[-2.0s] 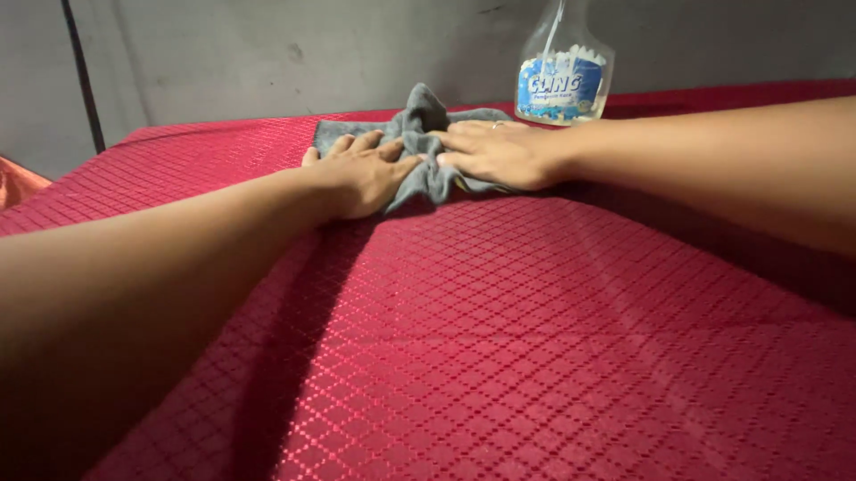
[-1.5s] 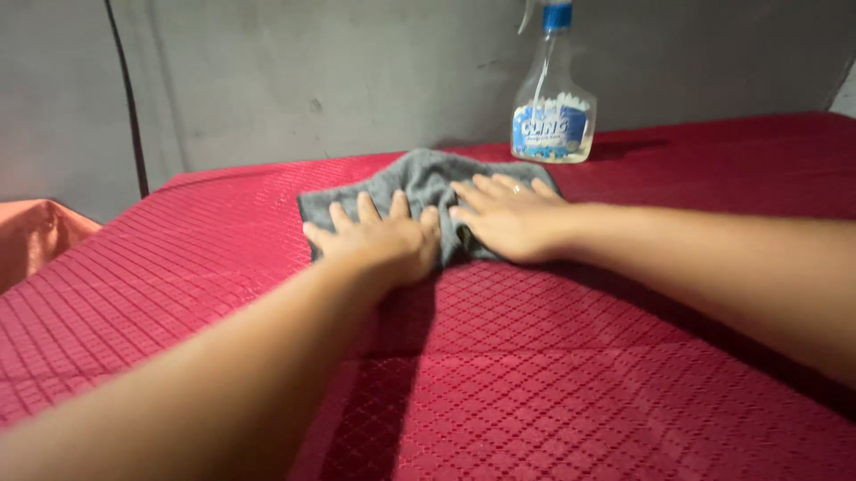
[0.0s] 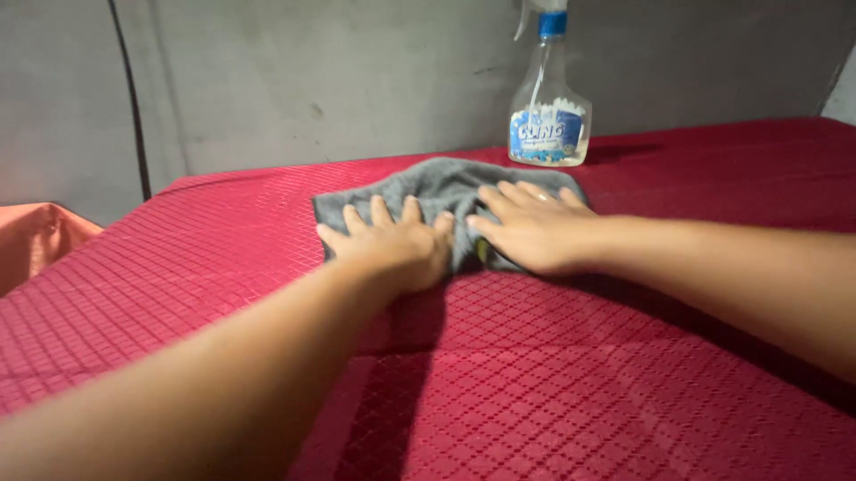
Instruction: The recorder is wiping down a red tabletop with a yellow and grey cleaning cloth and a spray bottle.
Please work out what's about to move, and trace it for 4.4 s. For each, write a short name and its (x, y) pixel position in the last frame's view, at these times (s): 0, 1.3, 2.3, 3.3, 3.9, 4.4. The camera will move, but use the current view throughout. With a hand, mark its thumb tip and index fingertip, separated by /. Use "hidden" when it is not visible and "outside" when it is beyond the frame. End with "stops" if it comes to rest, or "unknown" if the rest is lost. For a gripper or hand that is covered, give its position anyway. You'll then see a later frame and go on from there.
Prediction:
grey and yellow cleaning cloth: (451, 216) (483, 209) (528, 189) (499, 279) (438, 184) (451, 248)
left hand: (444, 217)/(405, 195) (488, 206)/(454, 183) (518, 197)/(523, 176) (476, 286)/(477, 233) (430, 210)/(446, 185) (451, 259)/(424, 220)
right hand: (476, 227)/(484, 192) (514, 209)/(520, 180) (561, 200)/(550, 174) (545, 291)/(510, 238) (465, 193)/(461, 162) (490, 260)/(474, 230)

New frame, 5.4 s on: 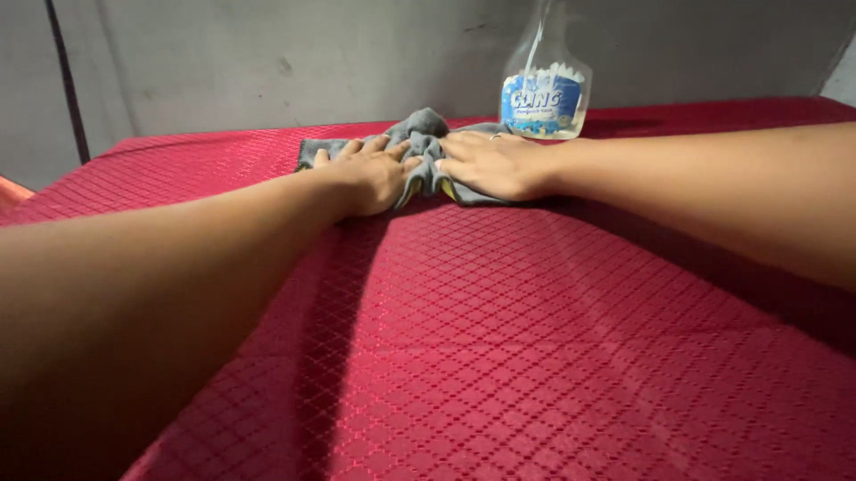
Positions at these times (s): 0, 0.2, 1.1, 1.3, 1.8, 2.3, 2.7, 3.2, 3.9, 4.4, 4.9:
grey and yellow cleaning cloth: (420, 162) (414, 169) (597, 215) (554, 234) (370, 205) (414, 169) (570, 203) (454, 194) (565, 260) (493, 194) (411, 252)
left hand: (418, 181)/(426, 157) (414, 181)/(416, 164) (594, 212)/(570, 183) (552, 237)/(531, 200) (342, 232)/(366, 196) (417, 189)/(427, 161) (575, 207)/(552, 174) (418, 218)/(447, 190) (566, 245)/(521, 213) (485, 204)/(491, 180) (411, 245)/(375, 217)
right hand: (439, 168)/(439, 146) (434, 170)/(440, 146) (627, 219)/(623, 186) (596, 253)/(578, 217) (410, 209)/(404, 176) (443, 180)/(446, 165) (615, 215)/(591, 197) (467, 201)/(487, 170) (635, 284)/(603, 245) (517, 200)/(523, 171) (461, 279)/(442, 247)

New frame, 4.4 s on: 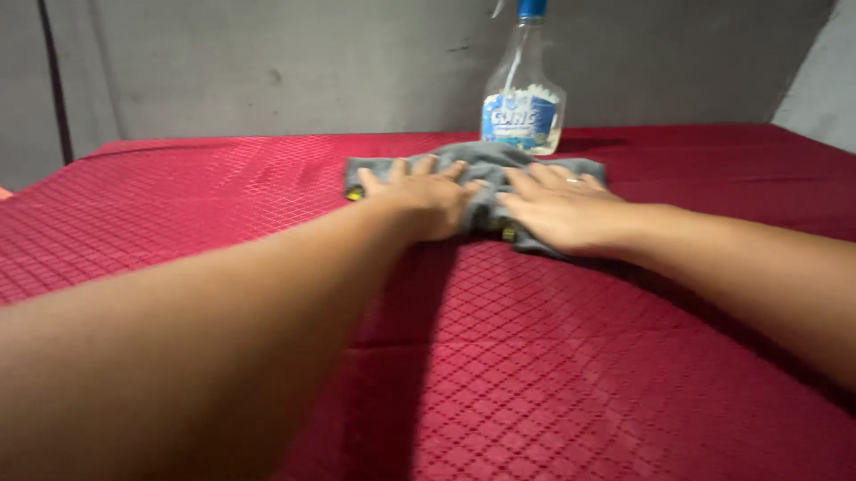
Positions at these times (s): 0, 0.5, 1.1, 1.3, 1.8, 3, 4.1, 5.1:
grey and yellow cleaning cloth: (481, 192) (398, 248) (528, 206) (460, 190) (406, 200) (404, 175) (515, 189) (503, 282)
left hand: (474, 202)/(481, 178) (399, 240)/(363, 211) (526, 222)/(524, 199) (454, 201)/(464, 183) (408, 197)/(376, 176) (405, 178)/(383, 156) (490, 205)/(508, 185) (472, 295)/(475, 233)
right hand: (505, 198)/(511, 171) (448, 276)/(429, 244) (553, 214)/(545, 188) (493, 194)/(487, 167) (433, 201)/(436, 174) (435, 183)/(427, 152) (562, 189)/(563, 161) (564, 294)/(533, 240)

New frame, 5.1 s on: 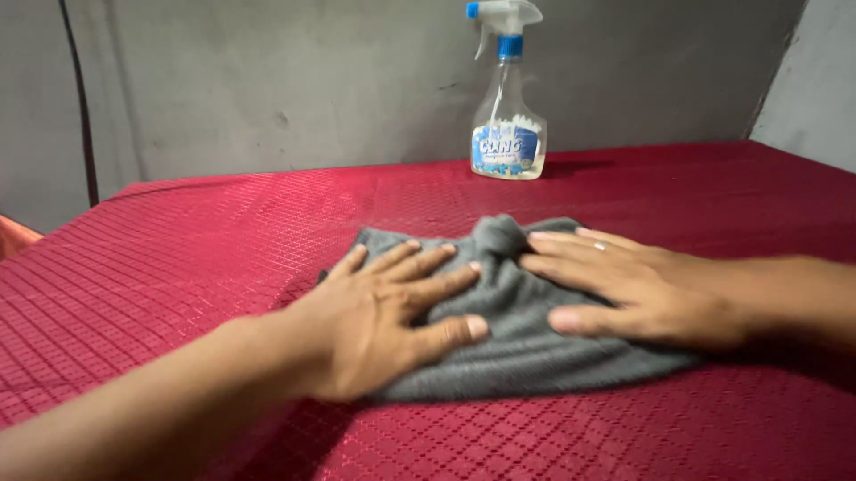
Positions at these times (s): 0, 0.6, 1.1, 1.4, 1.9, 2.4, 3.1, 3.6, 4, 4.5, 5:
grey and yellow cleaning cloth: (502, 310) (407, 180) (419, 257) (453, 297) (394, 197) (396, 210) (453, 297) (412, 210) (402, 214) (457, 301) (433, 231)
left hand: (470, 328)/(471, 259) (424, 190)/(415, 170) (425, 263)/(391, 231) (424, 303)/(425, 258) (374, 229)/(393, 191) (400, 226)/(379, 194) (438, 311)/(445, 273) (399, 239)/(419, 211) (408, 225)/(386, 196) (453, 318)/(444, 272) (414, 259)/(435, 229)
right hand: (566, 321)/(531, 262) (454, 186)/(443, 160) (466, 267)/(459, 219) (498, 298)/(467, 247) (424, 205)/(412, 172) (431, 211)/(425, 182) (495, 298)/(469, 240) (443, 221)/(421, 182) (429, 219)/(432, 186) (513, 315)/(481, 268) (467, 242)/(447, 204)

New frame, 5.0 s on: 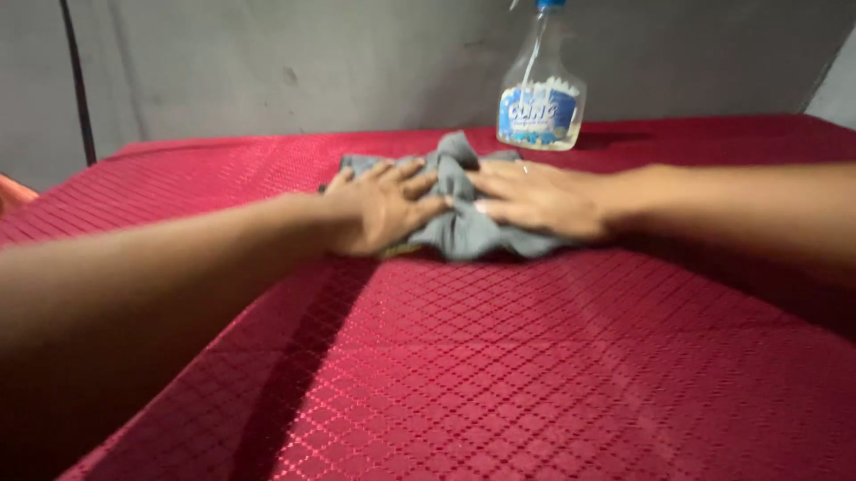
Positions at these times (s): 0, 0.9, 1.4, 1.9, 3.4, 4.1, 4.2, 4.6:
grey and yellow cleaning cloth: (452, 202) (489, 267) (525, 211) (510, 189) (424, 187) (456, 254) (449, 234) (417, 162)
left hand: (433, 227)/(454, 200) (481, 274)/(466, 229) (489, 232)/(510, 211) (499, 189)/(472, 162) (430, 187)/(398, 164) (423, 270)/(440, 223) (411, 253)/(432, 211) (408, 182)/(417, 161)
right hand: (486, 212)/(467, 176) (551, 275)/(530, 227) (569, 214)/(569, 172) (539, 202)/(553, 163) (455, 191)/(458, 164) (511, 261)/(479, 221) (487, 242)/(461, 203) (441, 170)/(431, 140)

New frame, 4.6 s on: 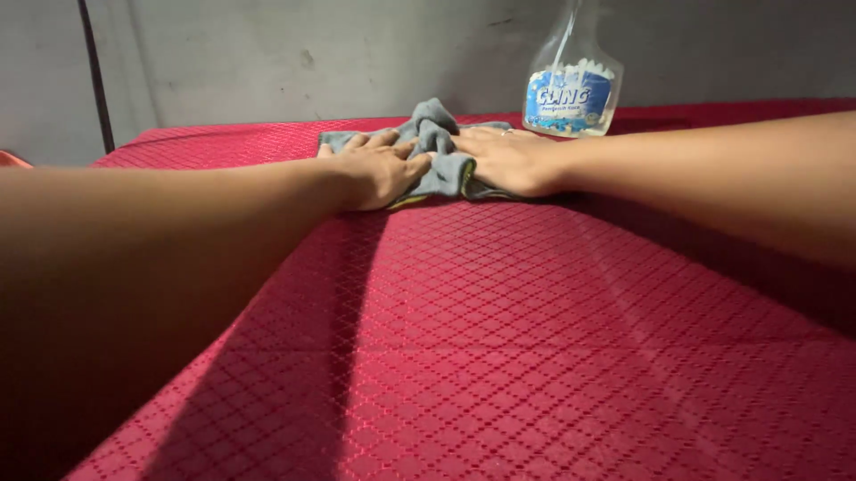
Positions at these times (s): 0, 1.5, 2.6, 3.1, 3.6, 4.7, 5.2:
grey and yellow cleaning cloth: (432, 158) (472, 213) (444, 228) (450, 226) (414, 141) (465, 231) (418, 145)
left hand: (424, 176)/(433, 157) (445, 233)/(464, 203) (448, 238)/(431, 212) (410, 254)/(439, 212) (408, 158)/(403, 142) (443, 253)/(463, 225) (427, 163)/(423, 149)
right hand: (456, 165)/(446, 137) (509, 223)/(482, 193) (490, 241)/(475, 203) (485, 231)/(468, 193) (436, 147)/(426, 132) (499, 230)/(475, 196) (449, 158)/(441, 134)

